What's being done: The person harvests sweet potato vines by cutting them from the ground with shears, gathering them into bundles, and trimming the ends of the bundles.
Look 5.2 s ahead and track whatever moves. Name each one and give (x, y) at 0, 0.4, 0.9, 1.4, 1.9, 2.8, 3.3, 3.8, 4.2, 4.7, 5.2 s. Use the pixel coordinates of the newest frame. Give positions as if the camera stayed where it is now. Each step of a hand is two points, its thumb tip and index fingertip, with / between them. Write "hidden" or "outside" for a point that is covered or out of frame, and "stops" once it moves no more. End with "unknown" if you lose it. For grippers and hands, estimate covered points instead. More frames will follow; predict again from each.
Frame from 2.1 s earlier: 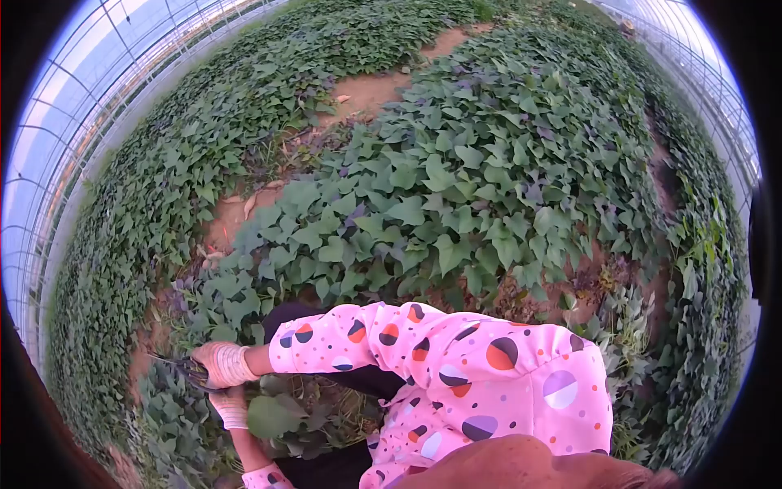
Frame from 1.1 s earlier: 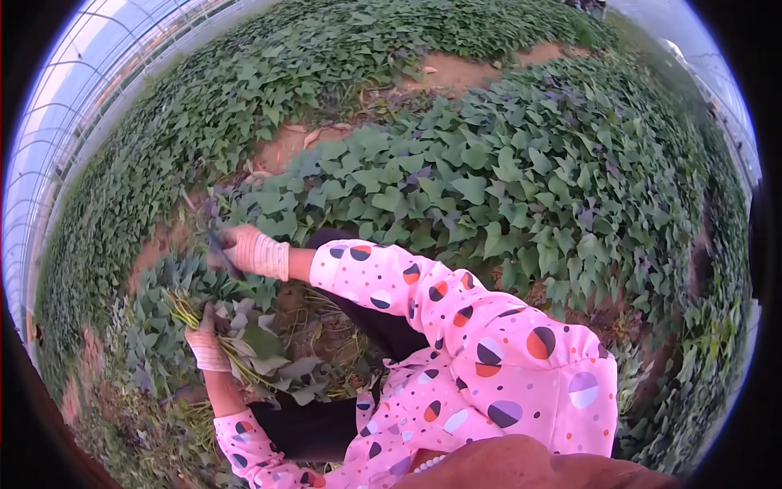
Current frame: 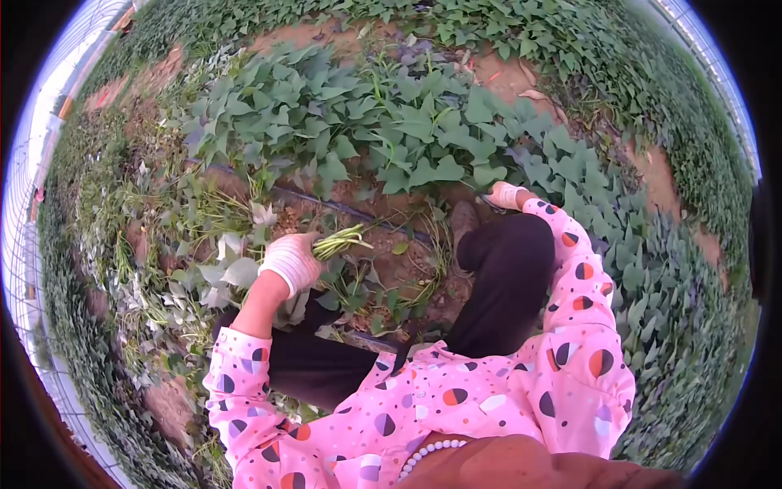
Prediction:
dark metal shears: (484, 199) (491, 163) (509, 179) (469, 186) (467, 182) (468, 180) (465, 174) (466, 174) (461, 179) (483, 181) (513, 123)
bundle of sweet potato vines: (299, 254) (410, 217) (392, 179) (407, 189) (405, 179) (353, 167) (422, 147) (416, 151) (415, 152) (423, 153) (430, 176)
left hand: (318, 261)/(316, 245) (431, 224)/(439, 214) (409, 176)/(405, 177) (428, 195)/(433, 181) (430, 184)/(426, 170) (351, 173)/(340, 165) (444, 156)/(445, 144) (442, 159)/(442, 155) (441, 164)/(442, 160) (439, 152)/(436, 144) (451, 175)/(439, 148)
right hand: (478, 198)/(491, 199) (489, 161)/(495, 164) (506, 179)/(502, 190) (466, 176)/(462, 195) (463, 176)/(456, 189) (466, 172)/(457, 181) (465, 164)/(453, 175) (464, 165)/(456, 176) (460, 168)/(454, 179) (476, 182)/(473, 194) (500, 148)/(501, 140)

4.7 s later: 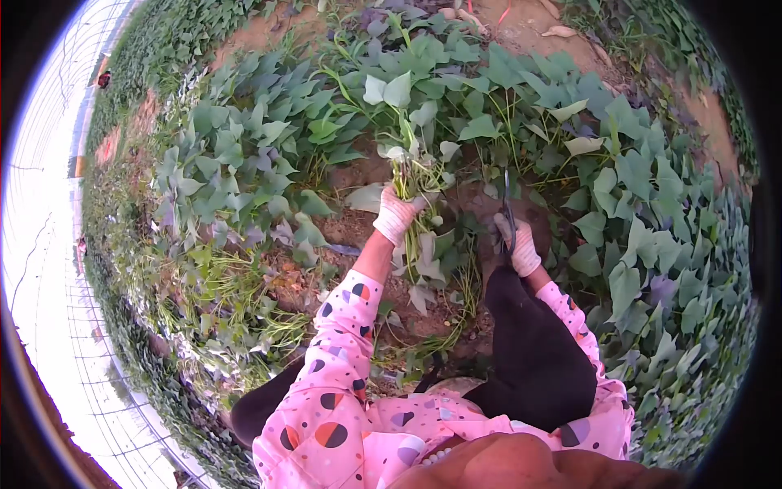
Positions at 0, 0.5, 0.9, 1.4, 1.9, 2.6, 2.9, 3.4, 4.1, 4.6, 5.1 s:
dark metal shears: (508, 210) (481, 402) (354, 484) (355, 461) (377, 425) (367, 445) (368, 415) (352, 420) (333, 421) (365, 475) (641, 259)
bundle of sweet potato vines: (411, 196) outside outside outside outside outside outside outside outside outside (250, 347)
left hand: (432, 191)/(429, 173) (390, 387)/(371, 331) (373, 475)/(356, 444) (408, 464)/(381, 432) (425, 450)/(413, 425) (413, 459)/(403, 432) (424, 434)/(415, 409) (389, 413)/(363, 375) (409, 381)/(389, 365) (308, 401)/(273, 381) (287, 319)/(276, 309)
right hand: (498, 215)/(495, 230) (441, 435)/(463, 390) outside/(363, 468) (350, 480)/(354, 438) (378, 444)/(393, 413) (361, 463)/(383, 439) (367, 446)/(389, 400) (368, 438)/(386, 409) (354, 432)/(364, 411) outside/(363, 453) (630, 274)/(601, 258)

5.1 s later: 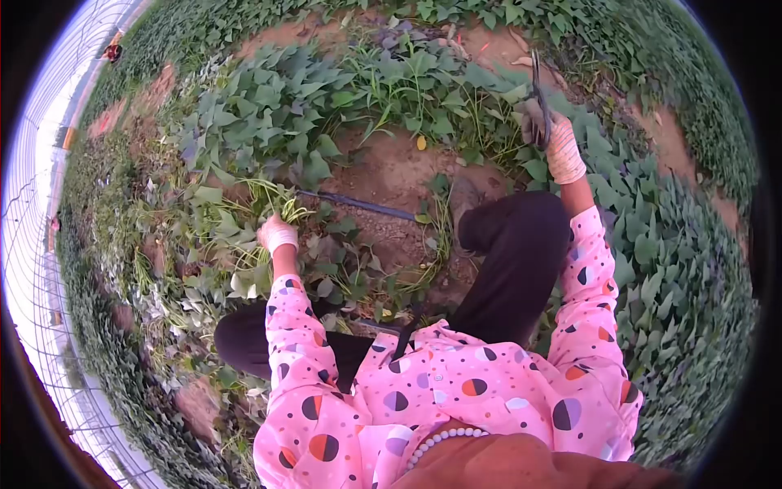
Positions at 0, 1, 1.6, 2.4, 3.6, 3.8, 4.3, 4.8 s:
dark metal shears: (539, 104) (471, 169) (464, 142) (470, 147) (451, 165) (487, 165) (472, 156) (469, 152)
bundle of sweet potato vines: (263, 220) (324, 216) stops
small handful of vine stems: hidden (441, 184) (441, 184) (446, 179) (262, 183) (287, 227) (300, 172) hidden
bundle of sweet potato vines: hidden hidden hidden hidden (430, 118) (430, 118) (430, 118) (440, 104)
left hand: (288, 230)/(280, 221) (432, 203)/(425, 197) (436, 205)/(430, 198) (450, 194)/(449, 188) (270, 201)/(258, 199) (306, 246)/(289, 241) (381, 144)/(380, 142) (452, 128)/(453, 126)
right hand: (532, 106)/(520, 115) (475, 169)/(475, 172) (475, 144)/(475, 143) (481, 150)/(477, 147) (452, 159)/(457, 165) (493, 158)/(489, 151) (470, 149)/(480, 151) (467, 147)/(477, 150)

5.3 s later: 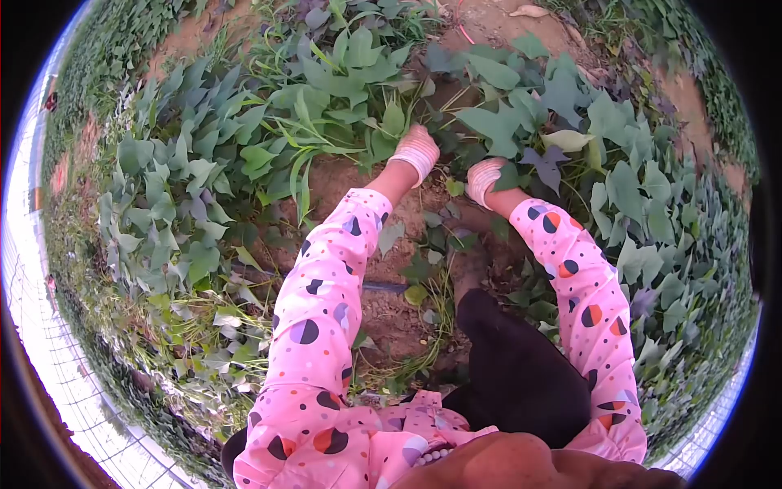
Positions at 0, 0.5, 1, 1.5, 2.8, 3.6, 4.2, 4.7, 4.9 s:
dark metal shears: (474, 190) (475, 195) (450, 175) (441, 171) (445, 248) (452, 242) (458, 241) (510, 205) (567, 172)
bundle of sweet potato vines: (401, 120) (393, 131) (181, 252) (311, 200) (354, 142) (198, 190) (212, 12) (348, 135) (351, 146)
left hand: (422, 154)/(420, 150) (406, 171)/(397, 160) (202, 279)/(194, 270) (333, 212)/(325, 210) (401, 142)/(405, 138) (143, 206)/(144, 203) (250, 22)/outside (355, 207)/(369, 184) (364, 221)/(377, 193)
right hand: (472, 178)/(481, 179) (476, 184)/(490, 185) (444, 171)/(465, 169) (447, 172)/(459, 167) (438, 254)/(447, 247) (446, 246)/(455, 239) (448, 244)/(456, 237) (514, 209)/(520, 200) (563, 159)/(554, 169)

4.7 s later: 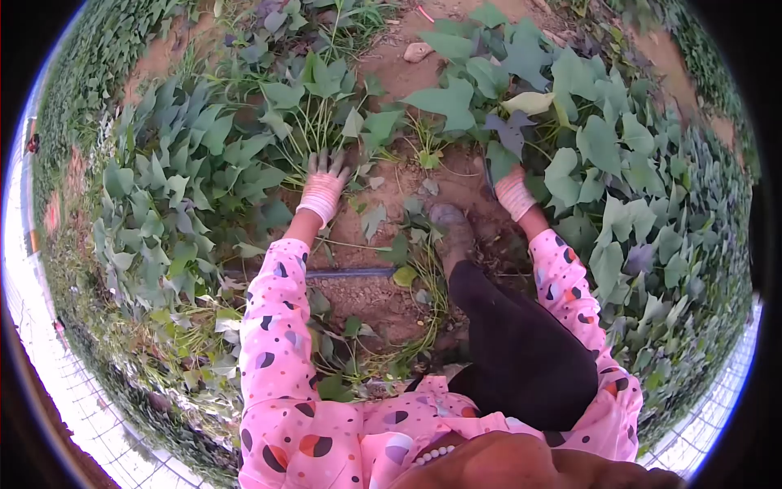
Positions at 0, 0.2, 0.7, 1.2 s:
dark metal shears: (489, 175) (542, 134) (501, 187) (535, 186)
bundle of sweet potato vines: (318, 128) (321, 138) (321, 145) (321, 145)
left hand: (333, 196)/(345, 173) (342, 208)/(350, 180) (443, 162)/(453, 151) (449, 165)/(458, 156)
right hand: (493, 179)/(498, 169) (536, 122)/(529, 134) (500, 191)/(509, 183) (523, 184)/(529, 196)

